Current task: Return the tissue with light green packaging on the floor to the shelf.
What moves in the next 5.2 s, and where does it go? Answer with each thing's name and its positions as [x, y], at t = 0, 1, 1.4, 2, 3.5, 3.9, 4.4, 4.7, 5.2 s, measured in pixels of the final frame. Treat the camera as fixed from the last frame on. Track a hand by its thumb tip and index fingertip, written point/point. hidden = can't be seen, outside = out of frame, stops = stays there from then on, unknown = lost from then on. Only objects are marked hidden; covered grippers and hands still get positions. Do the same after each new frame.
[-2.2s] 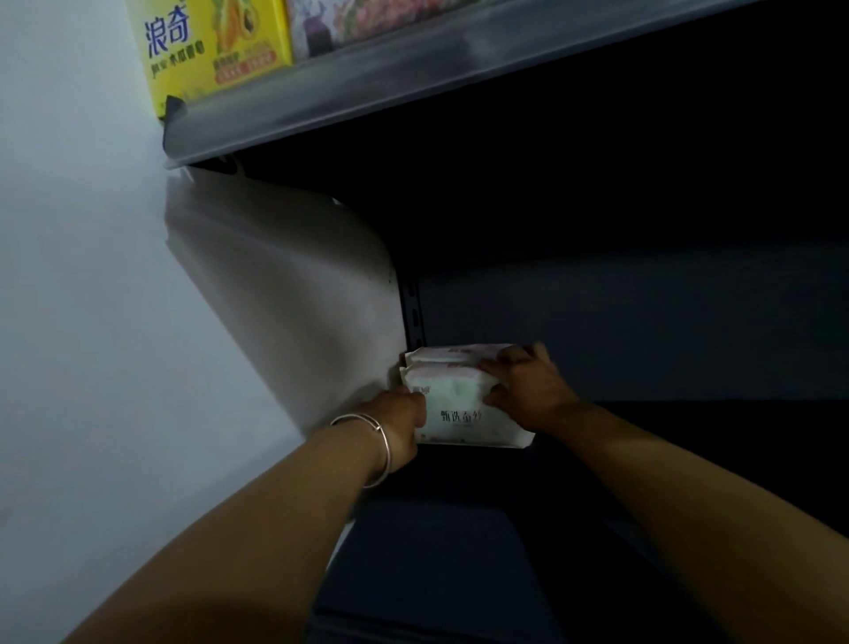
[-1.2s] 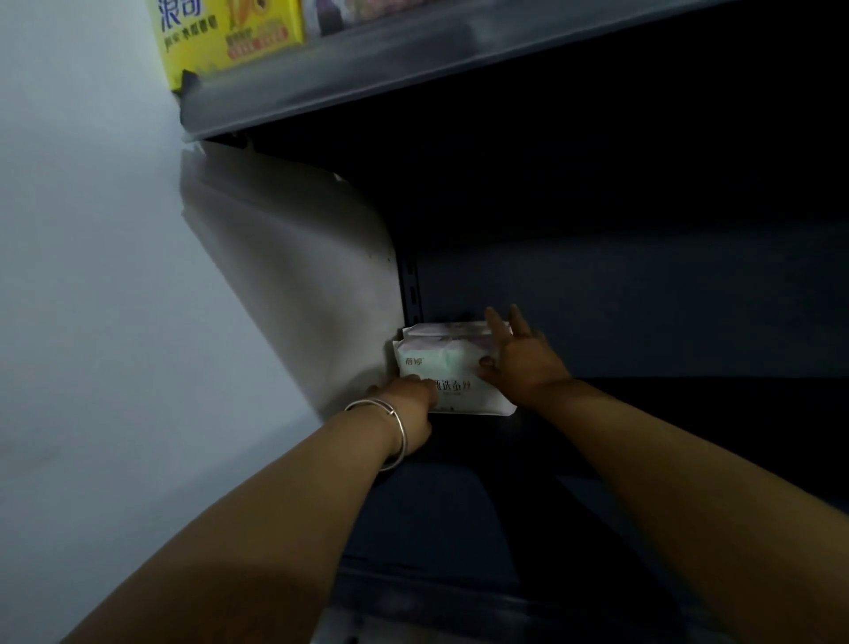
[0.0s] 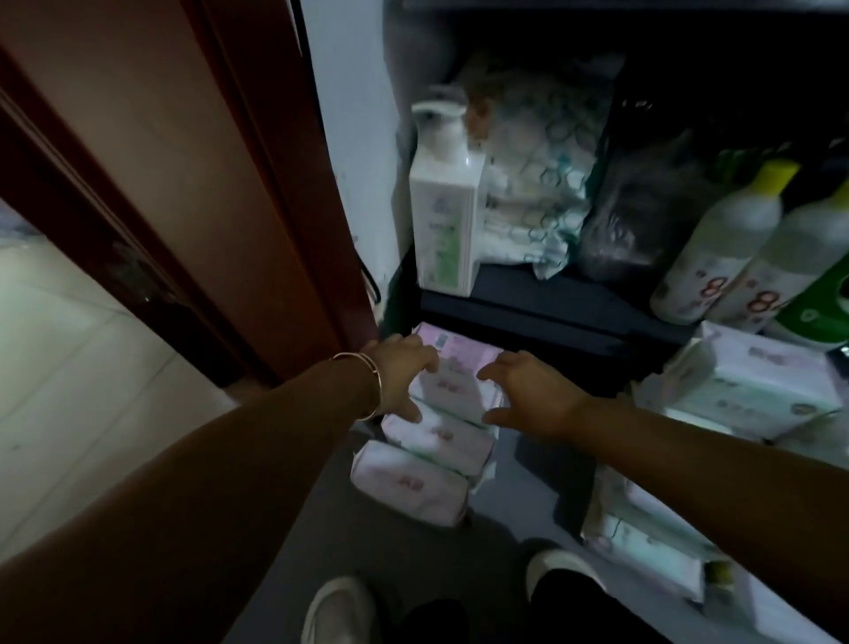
light green tissue pack: [410, 483] [430, 504] [430, 475] [618, 102] outside outside outside outside outside
light green tissue pack: [440, 437] [422, 424] [449, 406] outside outside outside outside outside outside
left hand: [422, 414]/[435, 363] [395, 509]/[432, 447] [405, 473]/[438, 434] [558, 121]/[599, 44] outside outside outside outside outside
right hand: [477, 413]/[473, 367] [461, 457]/[462, 418] [475, 437]/[481, 405] outside outside outside outside outside outside

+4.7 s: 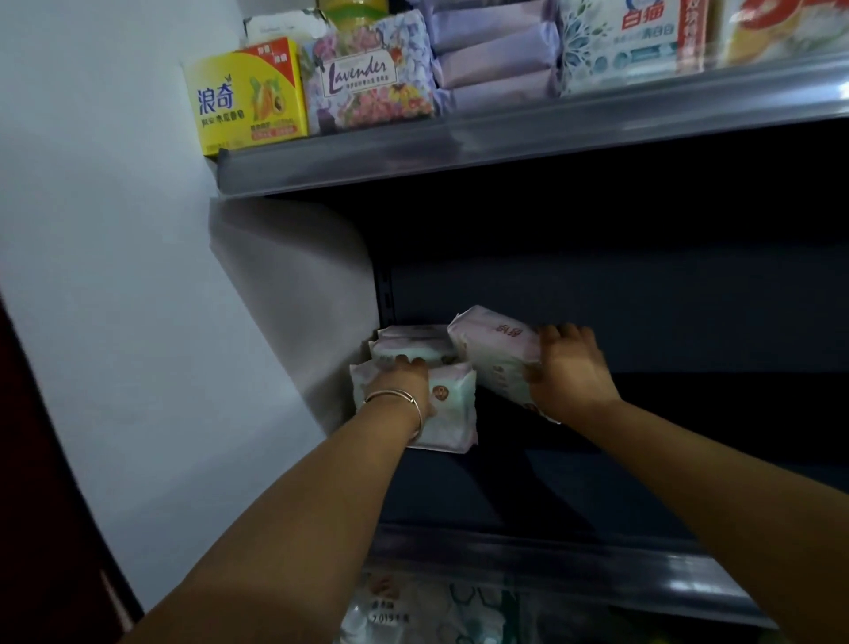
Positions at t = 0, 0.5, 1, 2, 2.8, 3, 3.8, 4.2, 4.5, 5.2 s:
light green tissue pack: [504, 359] [515, 351] [505, 344] [472, 338] [439, 347] [441, 327] [421, 304] stops
left hand: [431, 402]/[418, 362] [423, 394]/[416, 348] [504, 325]/[466, 316] [447, 337]/[432, 322] [448, 353]/[448, 312] [439, 332]/[451, 268] [409, 334]/[413, 342] [412, 330]/[414, 340] [412, 333]/[415, 335] outside
right hand: [522, 368]/[539, 332] [545, 357]/[555, 323] [552, 353]/[540, 289] [509, 327]/[527, 298] [468, 356]/[484, 308] [459, 342]/[468, 306] [444, 308]/[460, 294] [450, 305]/[462, 309] [466, 321]/[476, 314] outside

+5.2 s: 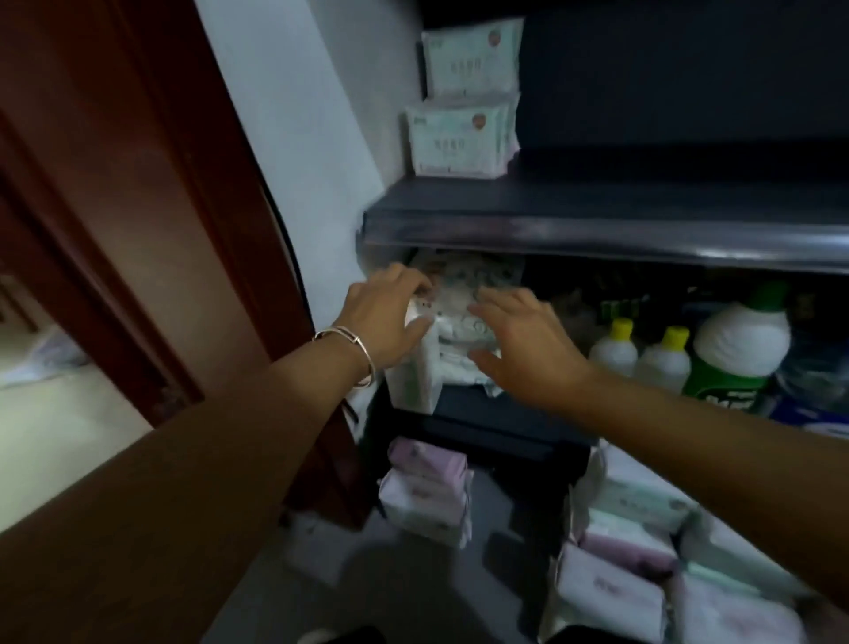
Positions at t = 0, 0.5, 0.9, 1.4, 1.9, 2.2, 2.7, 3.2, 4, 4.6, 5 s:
light green tissue pack with pink base: [427, 463] [427, 463] [427, 463] [436, 472] [421, 448] [436, 331] [466, 26] [414, 89] [434, 92] [452, 90] [454, 116]
light green tissue pack: [424, 507] [424, 507] [420, 510] [444, 527] [451, 503] [473, 410] [560, 172] [561, 94] [545, 75] [549, 47] [510, 56]
left hand: [432, 313]/[430, 283] [414, 476]/[421, 443] [422, 468]/[432, 440] [421, 474]/[427, 450] [413, 460]/[413, 433] [422, 353]/[417, 320] [446, 111]/[417, 72] [423, 90]/[359, 69] [437, 127]/[393, 129] [458, 109]/[433, 132] [429, 153]/[407, 79]
right hand: [465, 346]/[463, 299] [437, 518]/[438, 461] [436, 525]/[438, 479] [473, 527]/[463, 499] [484, 499]/[471, 473] [516, 416]/[502, 369] [606, 183]/[598, 131] [580, 97]/[613, 72] [570, 64]/[599, 41] [575, 43]/[601, 13] [542, 56]/[561, 44]

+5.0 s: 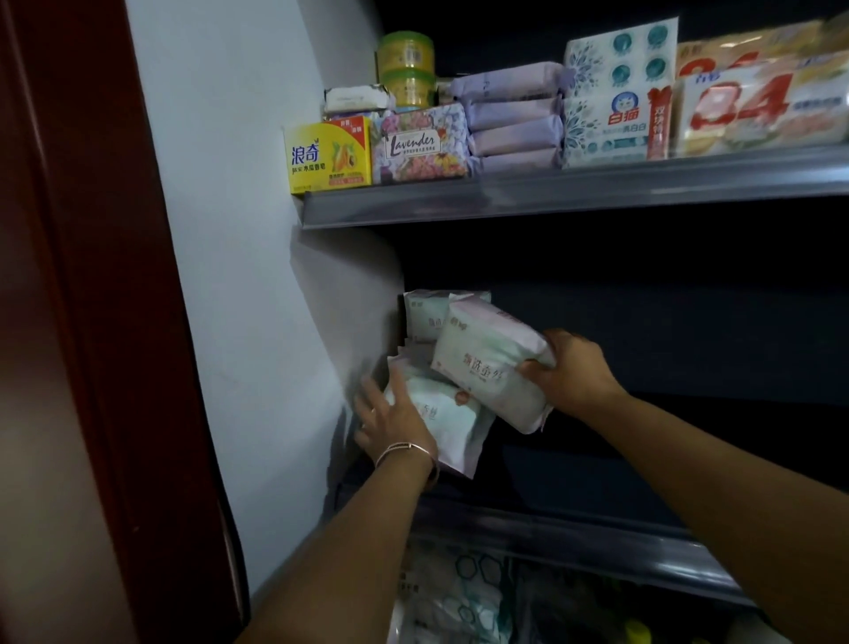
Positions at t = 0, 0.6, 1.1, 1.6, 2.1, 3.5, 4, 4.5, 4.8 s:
light green tissue pack with pink base: [442, 418] [437, 432] [441, 436] [417, 433] [413, 434] [429, 410] [432, 396] stops
light green tissue pack: [491, 363] [517, 369] [516, 367] [508, 370] [506, 375] [469, 342] [460, 366] [427, 432] [423, 431]
left hand: [412, 427]/[393, 359] [472, 401]/[454, 390] [490, 437]/[460, 377] [469, 456]/[432, 400] [441, 461]/[434, 393] [425, 405]/[410, 369] [371, 377]/[360, 356] [392, 464]/[392, 423] outside/[514, 586]
right hand: [519, 361]/[533, 348] [538, 360]/[552, 335] [536, 361]/[551, 334] [531, 365]/[545, 334] [530, 370]/[541, 335] [495, 337]/[502, 304] [484, 356]/[491, 325] [469, 426]/[493, 379] outside/[612, 631]

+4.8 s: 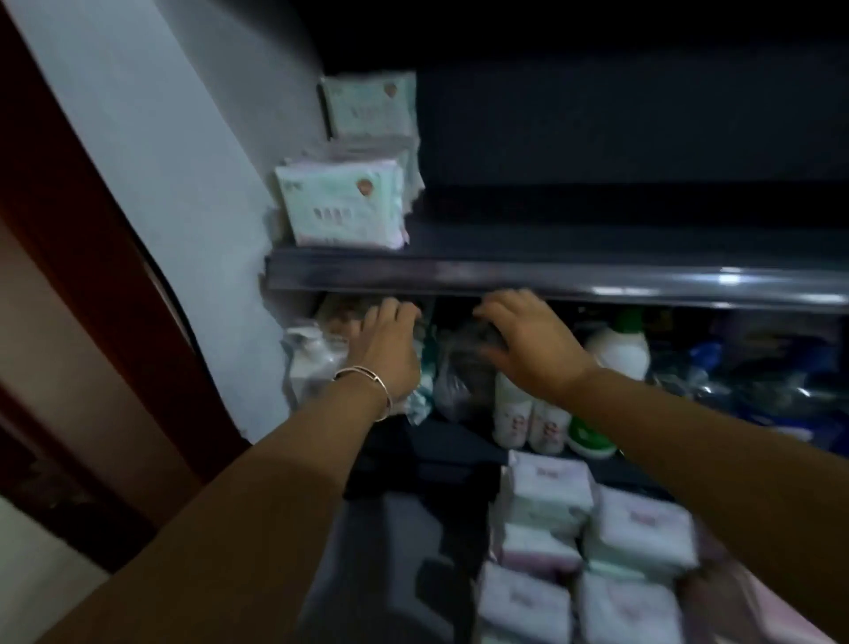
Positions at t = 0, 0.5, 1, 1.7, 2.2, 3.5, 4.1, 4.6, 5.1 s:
small light green tissue pack: [547, 491] [547, 491] [547, 491] [552, 476] [620, 365] [488, 172] [474, 169] stops
small light green tissue pack: [639, 531] [639, 531] [639, 531] [666, 513] [806, 407] [573, 157] [548, 160] [539, 161] [543, 170]
left hand: [410, 348]/[417, 309] [540, 514]/[536, 445] [554, 531]/[552, 441] [558, 507]/[556, 445] [632, 409]/[636, 327] [481, 177]/[483, 131] [486, 154]/[491, 142] [480, 155]/[479, 136] [468, 162]/[468, 131]
right hand: [490, 360]/[486, 326] [638, 527]/[636, 469] [661, 578]/[646, 475] [693, 532]/[669, 477] [846, 436]/[821, 373] [584, 160]/[588, 124] [554, 160]/[566, 119] [543, 164]/[555, 123] [551, 156]/[548, 128]

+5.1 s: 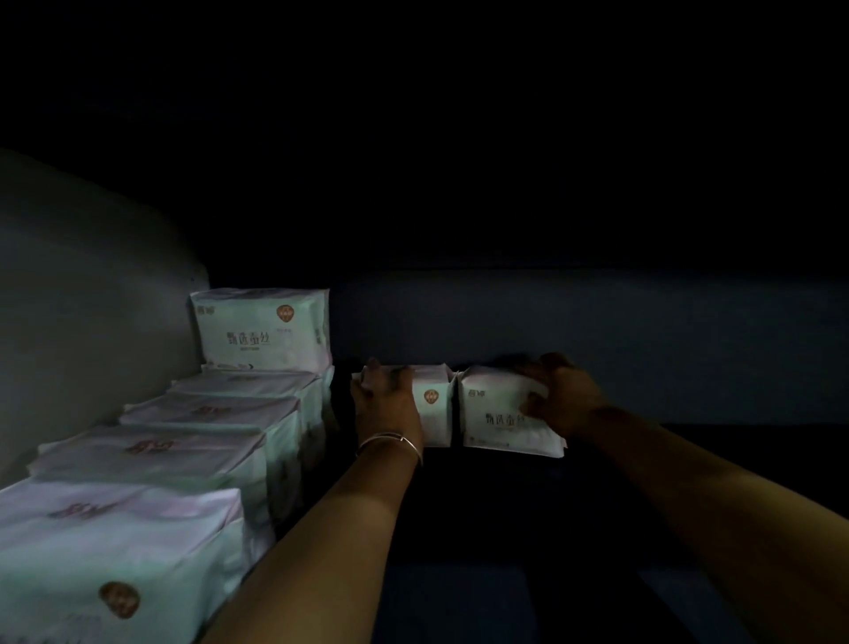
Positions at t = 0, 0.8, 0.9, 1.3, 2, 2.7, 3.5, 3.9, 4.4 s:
left hand: [405, 401]/[403, 359] [425, 444]/[430, 389] [450, 475]/[438, 426] outside unknown
right hand: [522, 402]/[511, 360] [534, 440]/[514, 388] [550, 477]/[531, 431] outside unknown

